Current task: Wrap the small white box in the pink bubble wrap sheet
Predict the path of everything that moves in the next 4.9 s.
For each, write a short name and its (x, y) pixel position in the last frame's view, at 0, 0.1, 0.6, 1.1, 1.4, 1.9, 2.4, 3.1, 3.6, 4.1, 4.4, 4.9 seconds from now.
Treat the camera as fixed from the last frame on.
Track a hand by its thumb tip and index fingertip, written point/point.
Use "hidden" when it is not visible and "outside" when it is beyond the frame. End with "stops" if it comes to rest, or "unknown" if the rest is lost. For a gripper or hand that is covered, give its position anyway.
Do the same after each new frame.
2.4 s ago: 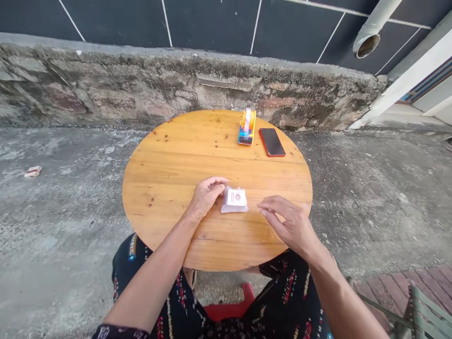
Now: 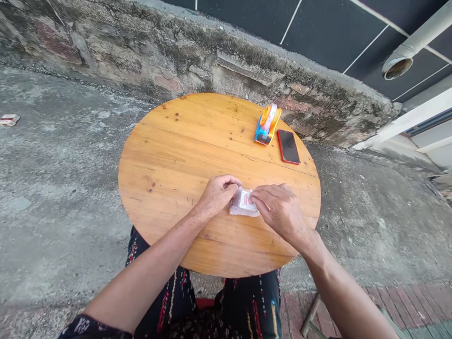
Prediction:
pink bubble wrap sheet: (244, 203) (244, 203) (243, 203) (244, 203) (244, 203) (247, 201) (247, 203) (250, 199) (251, 198) (254, 199) (253, 200) (253, 195)
left hand: (236, 188)/(243, 187) (236, 188)/(243, 187) (236, 189)/(243, 187) (236, 189)/(243, 187) (237, 188)/(243, 186) (249, 201)/(245, 186) (249, 213)/(249, 186) (248, 208)/(256, 175) (246, 206)/(259, 176) (251, 214)/(258, 176) (251, 220)/(258, 176) (253, 216)/(254, 184)
right hand: (255, 198)/(252, 199) (257, 200)/(252, 199) (254, 197)/(252, 201) (255, 195)/(252, 198) (256, 194)/(253, 197) (257, 193)/(253, 196) (258, 190)/(255, 195) (263, 190)/(260, 194) (265, 190)/(262, 194) (272, 188)/(269, 192) (275, 185)/(271, 188) (277, 169)/(276, 175)

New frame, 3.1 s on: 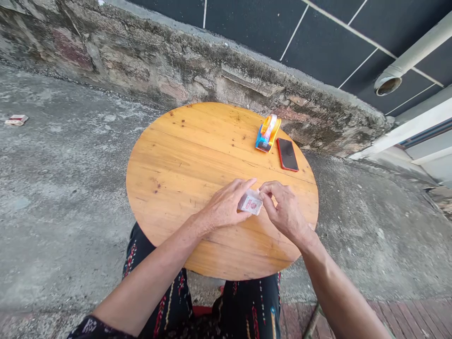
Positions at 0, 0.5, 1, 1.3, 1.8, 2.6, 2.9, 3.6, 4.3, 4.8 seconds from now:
small white box: (251, 204) (252, 203) (254, 206) (253, 209) (251, 207) (251, 215) (251, 213) (257, 210) stops
pink bubble wrap sheet: (251, 203) (252, 202) (255, 204) (254, 205) (254, 200) (257, 198) (256, 198) (254, 201) (254, 202) (259, 198)
left hand: (248, 212)/(257, 179) (247, 210)/(260, 181) (252, 217)/(259, 180) (251, 223)/(259, 180) (254, 219)/(256, 188) (253, 232)/(254, 210) (258, 219)/(255, 204) (242, 191)/(246, 182) (254, 177)/(253, 168) (250, 171)/(249, 176)
right hand: (264, 194)/(261, 198) (265, 194)/(263, 198) (272, 193)/(269, 196) (275, 190)/(271, 192) (277, 175)/(276, 180) (279, 160)/(279, 164) (279, 159)/(278, 164) (284, 155)/(281, 162) (272, 182)/(270, 185) (283, 184)/(286, 194)

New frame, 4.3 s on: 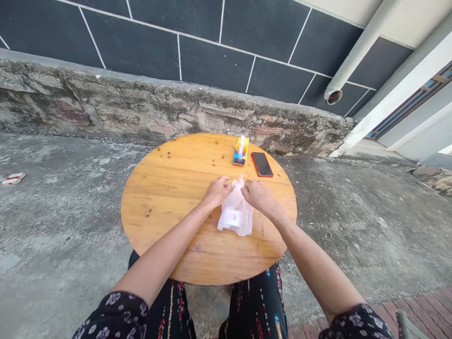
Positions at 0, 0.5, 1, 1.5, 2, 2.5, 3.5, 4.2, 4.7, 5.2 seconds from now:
small white box: (232, 218) (232, 218) (232, 218) (232, 218) (232, 218) (232, 218) (232, 218) (232, 218) (227, 209) (240, 204)
pink bubble wrap sheet: (236, 209) (239, 205) (238, 203) (238, 202) (230, 195) (229, 195) (228, 205) (223, 211) stops
left hand: (232, 187)/(231, 180) (228, 183)/(228, 188) (231, 182)/(222, 188) (222, 195)/(218, 196) (206, 190)/(203, 195) (204, 190)/(204, 194) stops
right hand: (246, 188)/(246, 191) (255, 188)/(259, 196) (254, 189)/(255, 197) (256, 190)/(254, 197) (253, 186)/(251, 190) (256, 191)/(256, 188) (248, 262)/(237, 253) (222, 250)/(215, 248) (232, 219)/(230, 196) (240, 213)/(244, 195)

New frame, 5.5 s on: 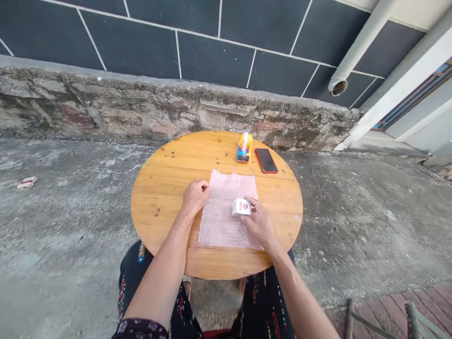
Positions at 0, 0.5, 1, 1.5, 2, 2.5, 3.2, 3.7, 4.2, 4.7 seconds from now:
small white box: (242, 207) (235, 206) (234, 205) (236, 205) (237, 205) (237, 204) (237, 204) (236, 204) (277, 199) (278, 200)
right hand: (244, 216)/(245, 198) (236, 216)/(237, 196) (241, 217)/(239, 197) (243, 216)/(242, 196) (243, 217)/(243, 196) (242, 215)/(243, 196) (240, 214)/(244, 194) (241, 213)/(242, 194) (277, 206)/(285, 192) (283, 208)/(286, 193)

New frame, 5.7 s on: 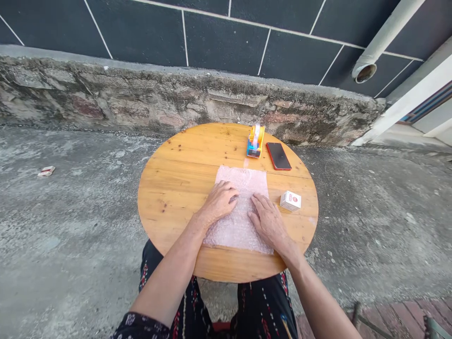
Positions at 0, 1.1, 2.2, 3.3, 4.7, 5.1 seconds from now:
left hand: (236, 200)/(240, 199) (235, 201)/(239, 198) (232, 196)/(235, 190) (223, 206)/(235, 184) (212, 184)/(214, 182) (215, 187)/(212, 189)
right hand: (252, 212)/(250, 197) (247, 214)/(243, 200) (240, 194)/(241, 182) (253, 190)/(247, 180) (305, 207)/(302, 194) (293, 209)/(295, 192)

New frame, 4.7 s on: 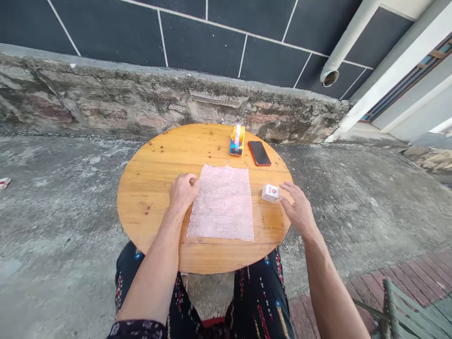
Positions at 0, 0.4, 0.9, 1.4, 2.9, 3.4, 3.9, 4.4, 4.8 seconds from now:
small white box: (270, 193) (271, 194) (245, 195) (225, 196) stops
left hand: (196, 182)/(198, 181) (199, 185)/(197, 188) (197, 188)/(199, 190) (197, 187)/(198, 190) (197, 188)/(199, 190) (197, 188)/(199, 190) (197, 180)/(199, 182) (208, 224)/(211, 219) (217, 231)/(223, 225)
right hand: (282, 197)/(279, 186) (273, 200)/(273, 184) (250, 203)/(248, 187) (229, 204)/(224, 187) (233, 208)/(230, 192) (233, 208)/(232, 190) (231, 241)/(226, 235) (233, 236)/(229, 237) (240, 236)/(236, 236)

